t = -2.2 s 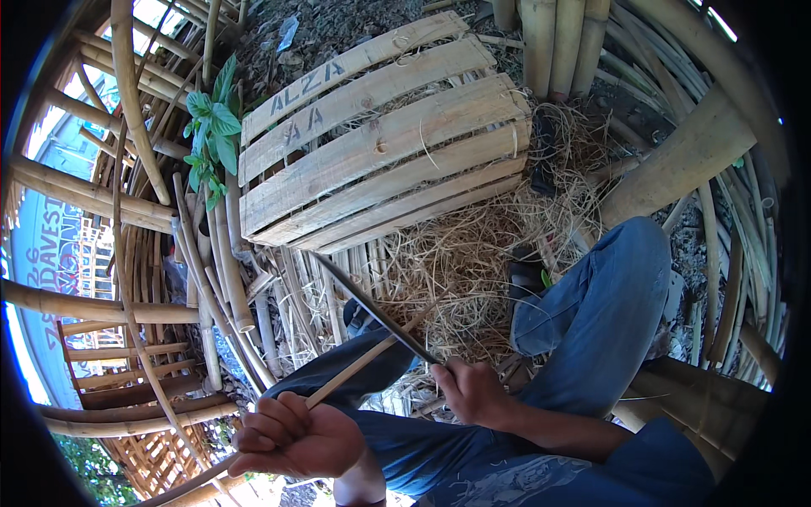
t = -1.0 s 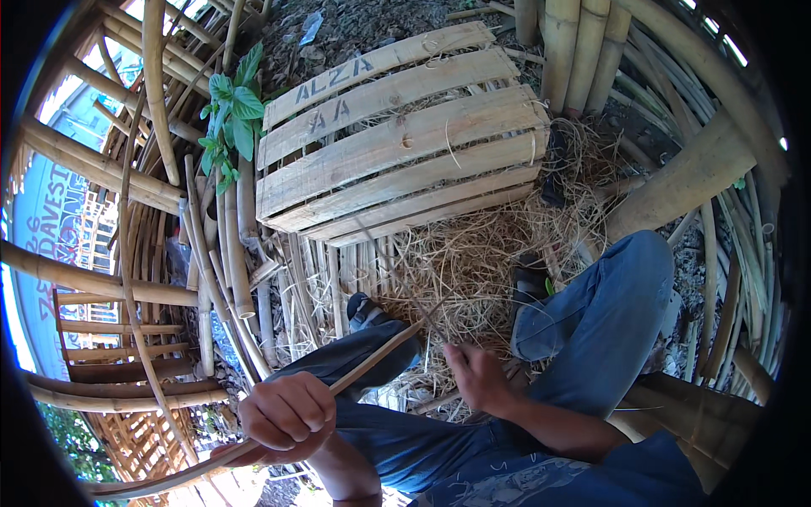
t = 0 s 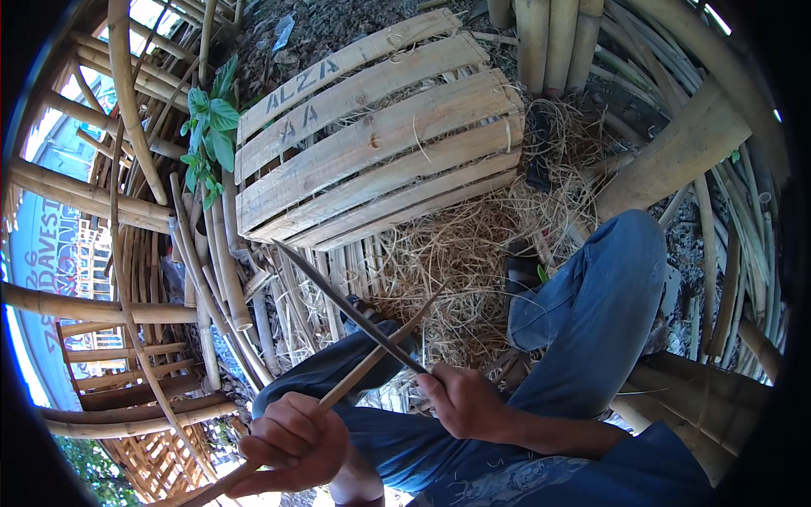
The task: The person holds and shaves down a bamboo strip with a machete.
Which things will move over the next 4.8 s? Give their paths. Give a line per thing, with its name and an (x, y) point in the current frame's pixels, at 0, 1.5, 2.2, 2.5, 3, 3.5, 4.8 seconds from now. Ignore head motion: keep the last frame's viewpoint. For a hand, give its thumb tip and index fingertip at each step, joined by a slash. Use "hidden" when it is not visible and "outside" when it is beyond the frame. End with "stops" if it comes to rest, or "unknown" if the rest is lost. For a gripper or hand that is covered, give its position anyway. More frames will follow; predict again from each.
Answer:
dark-bladed machete: (369, 327) (409, 312) (436, 291) (454, 294) (419, 259) (442, 143) (356, 168)
thin bamboo strip: (281, 444) (249, 425) (206, 434) (127, 442) hidden (323, 369) (370, 246)
left hand: (231, 495)/(283, 459) (208, 460)/(259, 438) (151, 480)/(188, 470) unknown
right hand: (427, 377)/(438, 388) (440, 353)/(449, 367) (454, 324)/(463, 344) (461, 317)/(469, 342) (423, 332)/(441, 339) (392, 241)/(389, 225) (393, 187)/(408, 146)

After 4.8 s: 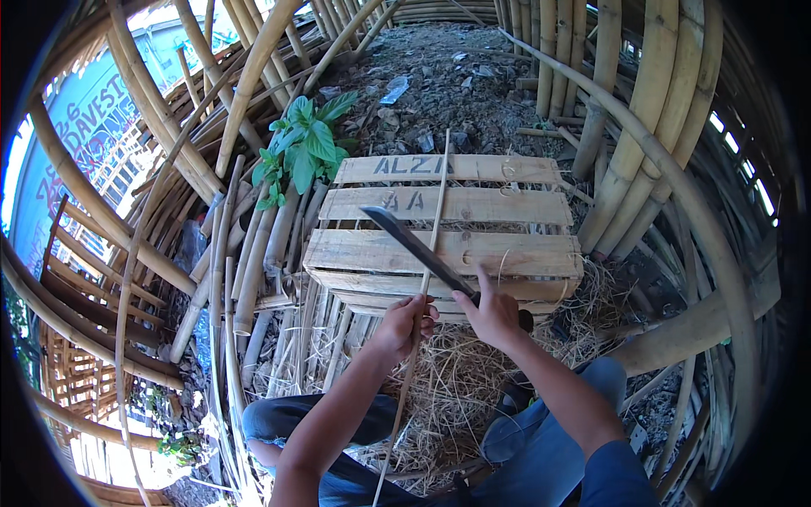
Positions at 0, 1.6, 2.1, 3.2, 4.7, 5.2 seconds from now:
thin bamboo strip: (417, 332) hidden (419, 330) (389, 441) (416, 331) (416, 343)

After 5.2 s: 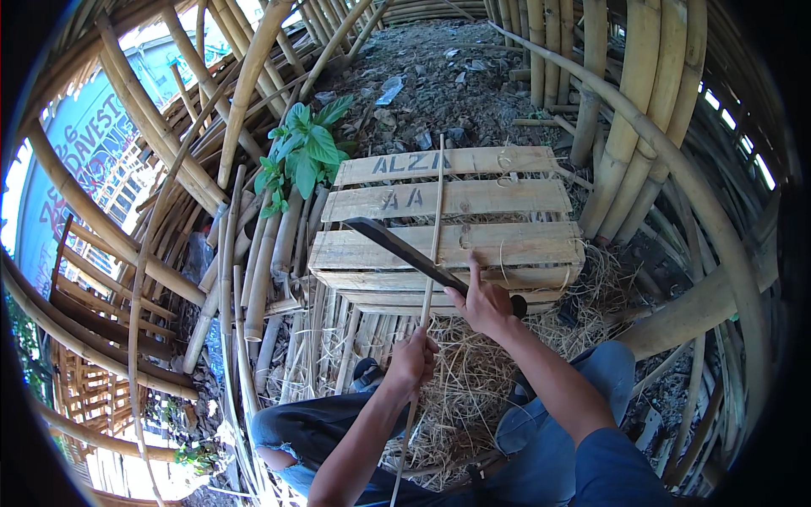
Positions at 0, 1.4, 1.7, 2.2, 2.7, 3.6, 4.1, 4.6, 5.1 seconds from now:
thin bamboo strip: (423, 337) (405, 329) (410, 333) (409, 368) (410, 341) (408, 350) (412, 358) (419, 360) (420, 369)
left hand: (419, 325)/(432, 347) (409, 299)/(420, 318) (413, 307)/(415, 327) (405, 366)/(412, 385) (414, 313)/(416, 327) (415, 324)/(414, 336) (416, 351)/(417, 355) (420, 364)/(419, 376) (417, 390)/(417, 401)

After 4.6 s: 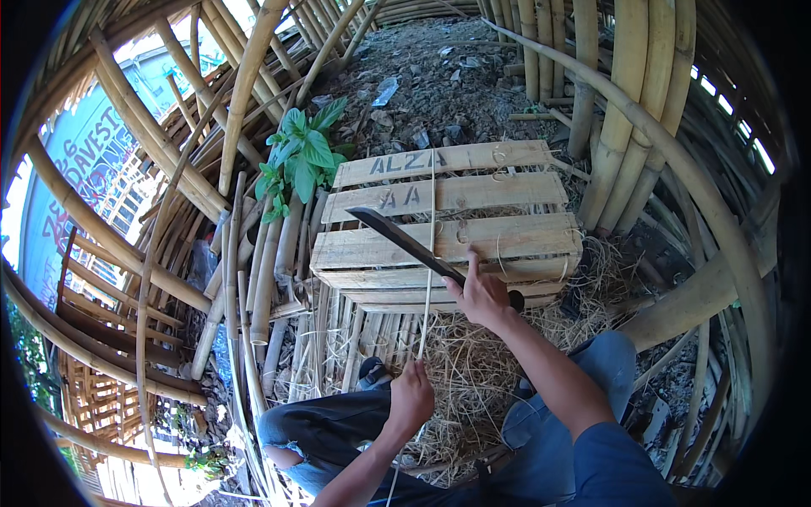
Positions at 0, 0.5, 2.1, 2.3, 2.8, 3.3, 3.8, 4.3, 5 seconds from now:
thin bamboo strip: (421, 357) (422, 367) (408, 443) (404, 407) (417, 394) (417, 421) (415, 450) (395, 486) (417, 384)
left hand: (422, 361)/(422, 373) (419, 387)/(420, 398) (397, 468)/(410, 473) (399, 442)/(406, 450) (414, 413)/(416, 427) (413, 455)/(410, 447) (410, 495)/(410, 478) outside (418, 384)/(420, 398)

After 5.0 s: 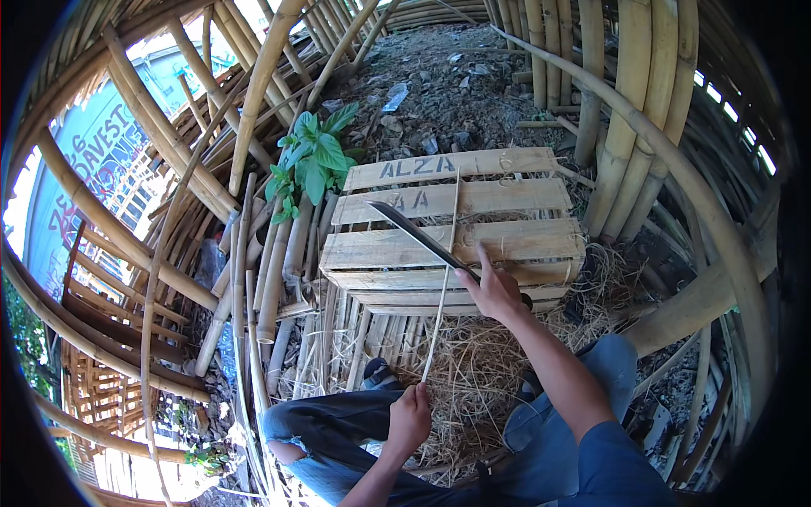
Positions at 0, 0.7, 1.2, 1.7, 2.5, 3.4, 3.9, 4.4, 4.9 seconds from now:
thin bamboo strip: (422, 383) (432, 394) (428, 425) (416, 457) (426, 413) (422, 439) (409, 490) (409, 448) (419, 457)
left hand: (423, 382)/(424, 396) (427, 413)/(430, 429) (420, 465)/(423, 458) (403, 486)/(412, 488) (418, 439)/(424, 453) (414, 474)/(415, 465) outside (409, 482)/(412, 469) (412, 496)/(412, 481)

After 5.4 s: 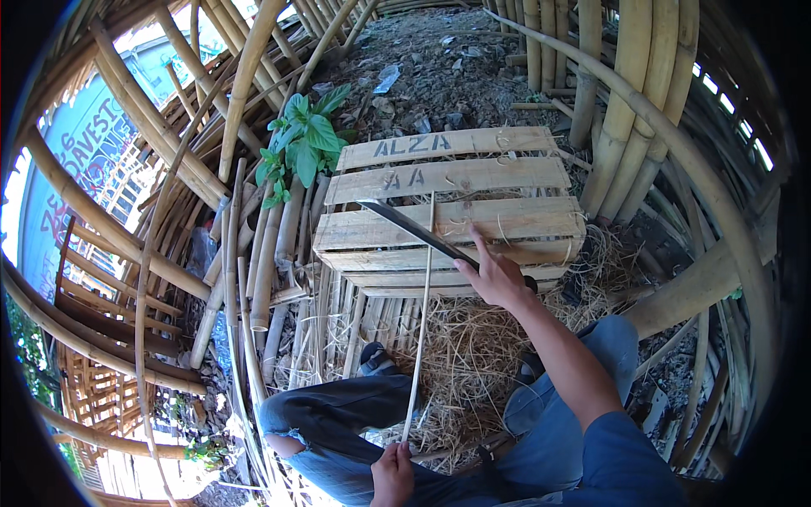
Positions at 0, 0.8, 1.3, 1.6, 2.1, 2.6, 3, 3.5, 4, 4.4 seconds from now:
thin bamboo strip: (408, 423) (411, 447) (408, 478) (407, 453) (414, 427) (418, 442) (405, 450) (413, 401) (422, 411) (423, 433)
left hand: (402, 448)/(411, 452) (412, 483)/(411, 477) (399, 503)/(399, 501) (408, 494)/(407, 490) (410, 449)/(415, 457) (414, 476)/(418, 472) (405, 480)/(406, 476) (406, 420)/(414, 438) (415, 446)/(414, 434) (415, 462)/(419, 457)

